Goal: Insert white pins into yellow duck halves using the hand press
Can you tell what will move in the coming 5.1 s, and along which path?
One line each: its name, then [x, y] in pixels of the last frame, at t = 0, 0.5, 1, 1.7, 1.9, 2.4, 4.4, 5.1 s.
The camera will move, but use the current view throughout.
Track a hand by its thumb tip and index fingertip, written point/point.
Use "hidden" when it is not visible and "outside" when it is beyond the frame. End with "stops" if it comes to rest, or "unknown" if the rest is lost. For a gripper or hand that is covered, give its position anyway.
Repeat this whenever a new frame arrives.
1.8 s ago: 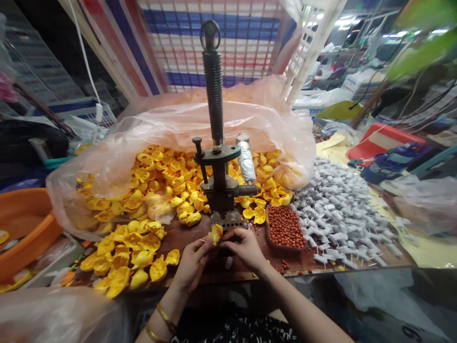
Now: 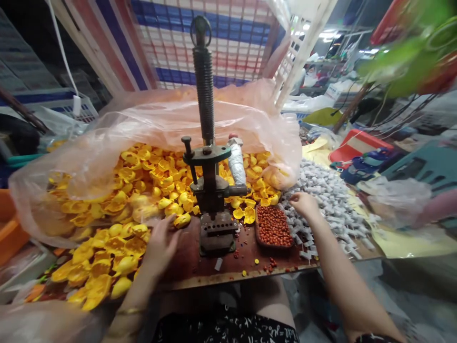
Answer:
yellow duck shell: [181, 221] [178, 220] [201, 238] [196, 231] [197, 230] [199, 229] hidden hidden
yellow duck shell: hidden hidden [171, 221] [171, 221] [171, 221] [171, 221] [171, 221] [202, 240]
white pin piece: hidden [290, 199] [212, 248] [198, 239] [195, 236] [195, 234] hidden hidden
right hand: [292, 200]/[291, 201] [292, 199]/[293, 198] [216, 247]/[211, 248] [264, 220]/[261, 221] [263, 219]/[261, 221] [224, 234]/[221, 233] unknown

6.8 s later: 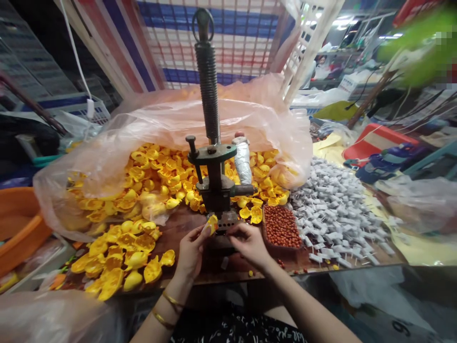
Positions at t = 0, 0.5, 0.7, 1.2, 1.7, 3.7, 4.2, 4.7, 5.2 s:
yellow duck shell: [159, 266] [159, 266] [159, 266] [159, 266] [159, 266] [165, 259] [187, 245] [203, 236] [211, 239]
white pin piece: [208, 230] [198, 228] [198, 228] [205, 229] [205, 233] hidden hidden hidden hidden
white pin piece: hidden hidden hidden hidden hidden hidden [309, 194] [269, 206] [245, 215]
left hand: [211, 228]/[210, 225] [202, 226]/[200, 223] [203, 228]/[201, 224] [208, 228]/[210, 228] [208, 232]/[211, 231] [162, 266]/[168, 260] [193, 250]/[190, 232] [206, 246]/[205, 228] [202, 256]/[214, 235]
right hand: [235, 234]/[230, 234] [277, 220]/[274, 222] [276, 221]/[274, 223] [224, 232]/[219, 232] [220, 235]/[214, 236] [321, 180]/[319, 178] [305, 193]/[308, 195] [267, 208]/[268, 203] [218, 252]/[219, 249]

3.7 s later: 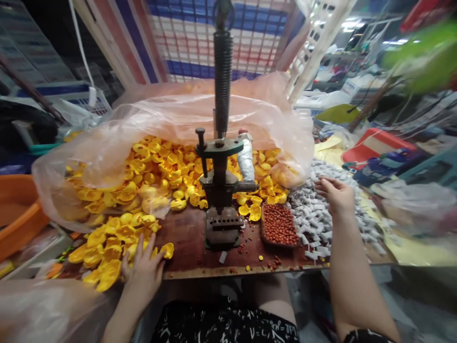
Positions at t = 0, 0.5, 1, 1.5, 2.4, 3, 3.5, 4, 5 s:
yellow duck shell: [165, 252] [189, 238] [205, 230] [212, 233] [205, 222] [209, 224] [211, 226] [209, 227] [215, 217]
white pin piece: hidden [307, 194] [269, 203] [245, 212] [202, 227] [203, 228] [205, 230] [205, 231] [217, 217]
left hand: [161, 259]/[167, 253] [193, 244]/[190, 226] [206, 240]/[206, 223] [202, 249]/[215, 230] [207, 230]/[204, 222] [208, 230]/[206, 224] [209, 233]/[211, 229] [208, 233]/[210, 231] [219, 219]/[222, 216]
right hand: [321, 180]/[318, 178] [304, 193]/[306, 195] [267, 205]/[268, 201] [218, 247]/[218, 243] [272, 224]/[269, 227] [259, 223]/[260, 226] [221, 233]/[223, 239] [217, 235]/[215, 235] [250, 159]/[242, 167]

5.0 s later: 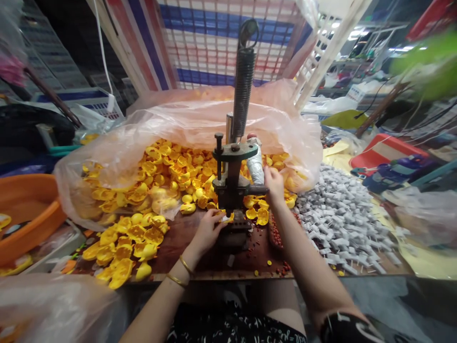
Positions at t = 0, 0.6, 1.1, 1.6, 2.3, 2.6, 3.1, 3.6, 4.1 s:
tape-wrapped press lever: [255, 162] [260, 147] [255, 160] stops
yellow duck shell: hidden hidden hidden [218, 242] [220, 232] [227, 234] [231, 234] [221, 228] [221, 224]
white pin piece: hidden hidden hidden hidden [225, 247] [229, 253] [228, 253] [222, 241] [216, 228]
left hand: [228, 221]/[230, 219] [223, 219]/[224, 217] [183, 247]/[181, 235] [226, 252]/[217, 228] [214, 253]/[224, 236] [218, 251]/[230, 237] [222, 250]/[234, 236] [219, 243]/[227, 233] [220, 228]/[220, 226]
right hand: [259, 163]/[250, 171] [273, 125]/[257, 132] [262, 220]/[258, 212] [280, 215]/[277, 213] [233, 249]/[226, 246] [238, 257]/[231, 252] [238, 259]/[232, 252] [267, 225]/[262, 223] [254, 228]/[252, 230]

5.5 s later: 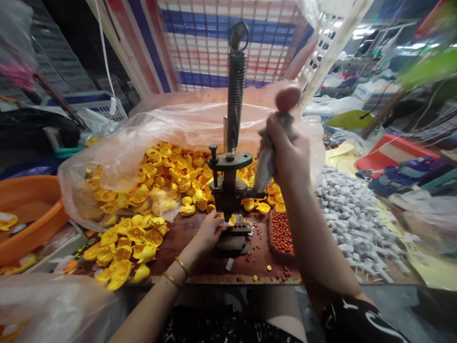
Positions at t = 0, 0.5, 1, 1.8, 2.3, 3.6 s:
tape-wrapped press lever: [271, 148] [254, 166] stops
yellow duck shell: hidden hidden hidden [214, 238] [216, 257] [216, 233]
white pin piece: hidden hidden [325, 213] [236, 243] [225, 257] [211, 238]
right hand: [268, 130]/[256, 138] [270, 157]/[265, 162] [319, 212]/[322, 213] [243, 242]/[234, 244] [225, 263]/[221, 263] [228, 249]/[223, 248]

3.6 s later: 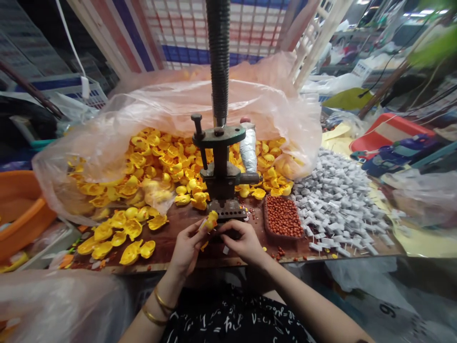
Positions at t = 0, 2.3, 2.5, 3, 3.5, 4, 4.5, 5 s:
yellow duck shell: hidden [196, 200] [200, 200] [204, 216] [219, 223] [220, 222] [208, 213] [216, 213]
white pin piece: hidden hidden [313, 192] [286, 195] [263, 203] [237, 213] [210, 223] [211, 218]
left hand: [208, 225]/[210, 219] [183, 216]/[191, 206] [197, 210]/[204, 200] [205, 227]/[206, 214] [210, 240]/[216, 224] [210, 239]/[220, 222] [213, 226]/[213, 214] [214, 219]/[215, 214]
right hand: [223, 236]/[218, 235] [324, 184]/[323, 187] [310, 193]/[310, 194] [285, 196]/[286, 192] [221, 238]/[225, 236] [218, 240]/[217, 241] [274, 209]/[273, 211] [224, 226]/[220, 227]

